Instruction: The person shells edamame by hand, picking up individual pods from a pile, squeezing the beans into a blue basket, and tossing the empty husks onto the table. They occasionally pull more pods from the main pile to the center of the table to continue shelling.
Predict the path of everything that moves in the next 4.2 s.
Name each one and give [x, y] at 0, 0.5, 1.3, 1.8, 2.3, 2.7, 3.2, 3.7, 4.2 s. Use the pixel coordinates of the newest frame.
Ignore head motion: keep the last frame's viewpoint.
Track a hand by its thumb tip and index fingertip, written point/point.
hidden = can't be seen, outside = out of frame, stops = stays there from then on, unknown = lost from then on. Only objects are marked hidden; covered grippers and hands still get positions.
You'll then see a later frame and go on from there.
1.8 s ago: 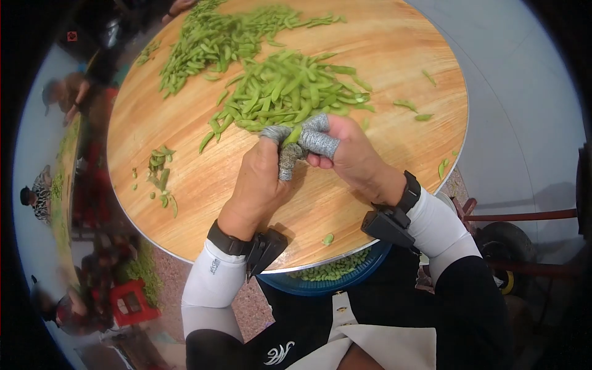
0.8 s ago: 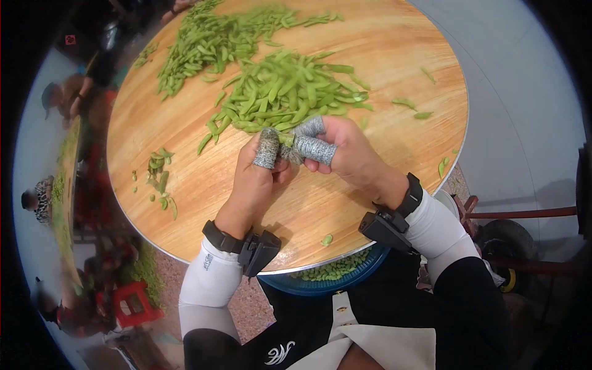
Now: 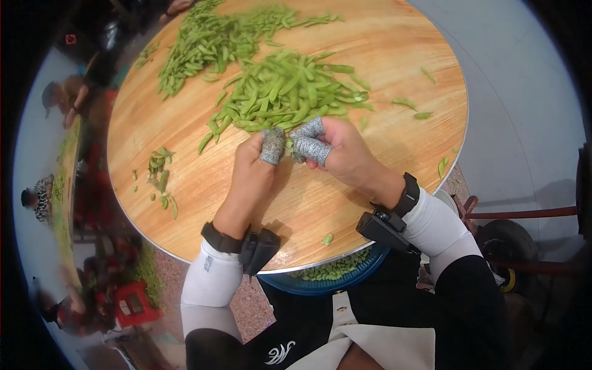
green edamame pod: [290, 144] [290, 143] [294, 158] [293, 157] [309, 161] [324, 165] [296, 207] stops
green edamame pod: hidden hidden hidden hidden hidden hidden [288, 126] [299, 131] [305, 134]
left hand: [280, 136]/[283, 148] [289, 151]/[289, 154] [298, 166]/[294, 172] [287, 158]/[290, 153] [315, 229]/[317, 211] [206, 141]/[202, 128] [268, 127]/[267, 120] [287, 142]/[283, 130] [293, 143]/[292, 134]
right hand: [298, 146]/[296, 146] [299, 150]/[297, 149] [306, 160]/[302, 157] [303, 154]/[301, 151] [347, 138]/[346, 134] [328, 159]/[326, 155] [317, 145]/[305, 120] [315, 136]/[310, 139] [313, 139]/[312, 142]

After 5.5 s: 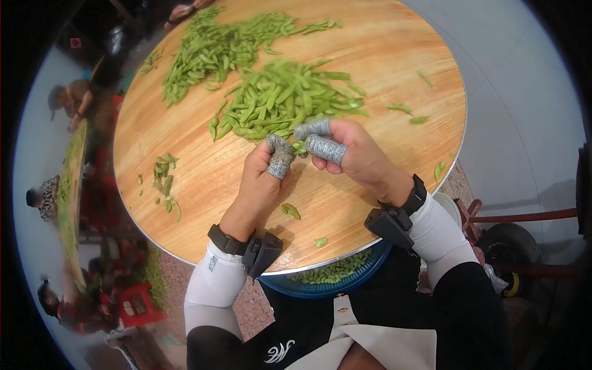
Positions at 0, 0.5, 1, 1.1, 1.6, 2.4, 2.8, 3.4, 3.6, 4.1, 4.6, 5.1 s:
green edamame pod: [299, 148] [300, 156] [298, 160] [301, 160] [300, 149] [301, 157] [300, 155] [299, 152] [300, 151] [299, 153] [301, 149] [300, 157]
left hand: [287, 149]/[291, 150] [292, 156]/[297, 160] [299, 160]/[301, 158] [295, 156]/[299, 158] [290, 153]/[299, 152] [296, 165]/[299, 166] [298, 164]/[301, 168] [301, 163]/[306, 163] [301, 161]/[309, 162] [293, 160]/[298, 159] [301, 159]/[298, 160] [295, 160]/[300, 165]
right hand: [310, 144]/[302, 141] [306, 154]/[302, 153] [303, 154]/[299, 151] [305, 149]/[301, 151] [311, 143]/[305, 146] [307, 151]/[300, 155] [305, 156]/[298, 154] [310, 153]/[311, 150] [308, 156]/[305, 150] [304, 151]/[300, 155] [310, 156]/[310, 153] [305, 151]/[299, 154]

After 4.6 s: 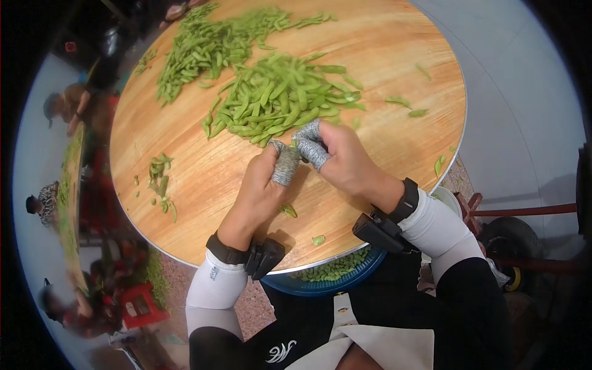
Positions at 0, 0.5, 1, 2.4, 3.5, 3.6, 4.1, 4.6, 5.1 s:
green edamame pod: [295, 145] [294, 154] [294, 152] [290, 151] [288, 151] [289, 152] [291, 148] [294, 158] hidden
left hand: [296, 156]/[292, 157] [289, 157]/[295, 162] [293, 156]/[301, 160] [281, 149]/[289, 151] [283, 152]/[285, 155] [284, 151]/[286, 156] [290, 148]/[286, 147] [289, 155]/[290, 160] [298, 222]/[294, 213]
right hand: [304, 153]/[305, 149] [299, 148]/[293, 151] [300, 148]/[292, 152] [298, 151]/[289, 141] [297, 150]/[290, 150] [296, 150]/[291, 151] [301, 151]/[300, 144] [299, 150]/[294, 152] [345, 151]/[343, 151]

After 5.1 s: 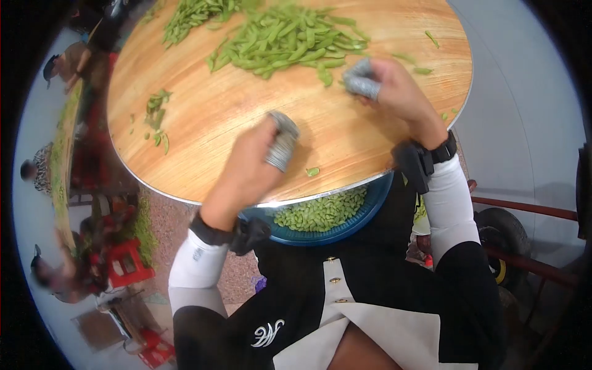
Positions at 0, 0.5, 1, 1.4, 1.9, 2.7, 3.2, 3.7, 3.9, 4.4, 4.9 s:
green edamame pod: hidden hidden hidden hidden [283, 62] [293, 80] [281, 82] [289, 90] [288, 95] [302, 102] [316, 111]
left hand: [294, 139]/[291, 132] [341, 241]/[343, 228] [266, 65]/[263, 55] [242, 72]/[240, 64] [274, 80]/[270, 72] [278, 80]/[268, 73] [269, 82]/[266, 77] [279, 96]/[274, 88] [280, 102]/[276, 95] [306, 120]/[302, 109] [295, 109]/[300, 116]
right hand: [349, 80]/[347, 82] [303, 148]/[291, 147] [392, 77]/[388, 72] [297, 62]/[292, 64] [296, 58]/[292, 62] [307, 46]/[300, 49] [291, 90]/[285, 95] [300, 94]/[295, 98] [299, 99]/[296, 102] [310, 113]/[311, 118] [327, 120]/[325, 124]

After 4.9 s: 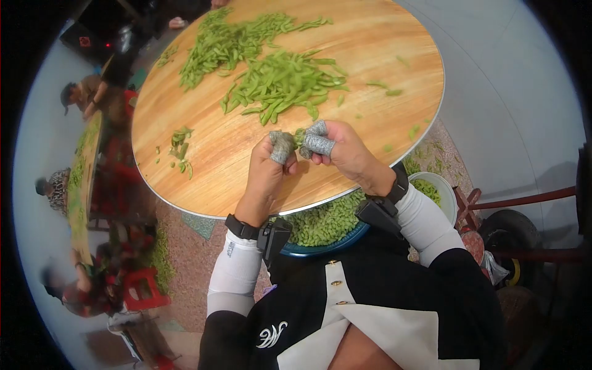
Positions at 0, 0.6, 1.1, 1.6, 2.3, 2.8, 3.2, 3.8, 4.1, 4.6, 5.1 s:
green edamame pod: [299, 137] [294, 146] [295, 148] [294, 153] [318, 163] hidden hidden hidden hidden hidden hidden
left hand: [285, 137]/[289, 142] [286, 142]/[291, 147] [287, 144]/[290, 147] [289, 156]/[291, 150] [314, 209]/[316, 201] [308, 175]/[309, 168] [302, 169]/[302, 162] [305, 171]/[300, 167] [301, 178]/[300, 168] [307, 178]/[297, 175] [292, 156]/[300, 169]
right hand: [306, 142]/[306, 145] [305, 143]/[302, 146] [301, 146]/[301, 149] [301, 155]/[300, 152] [323, 154]/[322, 155] [332, 166]/[330, 168] [324, 157]/[319, 160] [324, 158]/[318, 160] [321, 163]/[317, 166] [318, 163]/[316, 168] [314, 162]/[312, 167]

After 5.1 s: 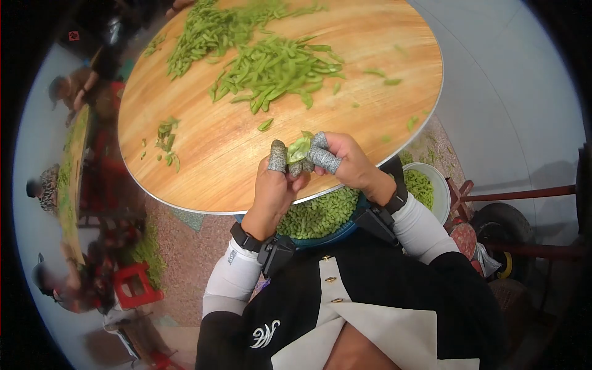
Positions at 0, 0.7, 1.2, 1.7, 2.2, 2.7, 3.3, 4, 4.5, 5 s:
green edamame pod: [299, 148] [303, 152] [301, 152] [303, 151] [302, 152] [300, 165] [299, 165] [378, 100] hidden hidden
left hand: [286, 147]/[295, 161] [298, 162]/[298, 159] [297, 165]/[292, 156] [295, 153]/[300, 150] [280, 147]/[283, 142] [303, 162]/[297, 152] [308, 170]/[296, 154] [316, 215]/[318, 212] [253, 145]/[251, 139] [295, 198]/[294, 187]
right hand: [310, 154]/[308, 159] [313, 152]/[309, 156] [313, 152]/[311, 151] [315, 145]/[307, 148] [317, 142]/[310, 142] [307, 163]/[307, 165] [308, 166]/[305, 167] [389, 103]/[391, 97] [275, 131]/[275, 129] [339, 118]/[332, 114]

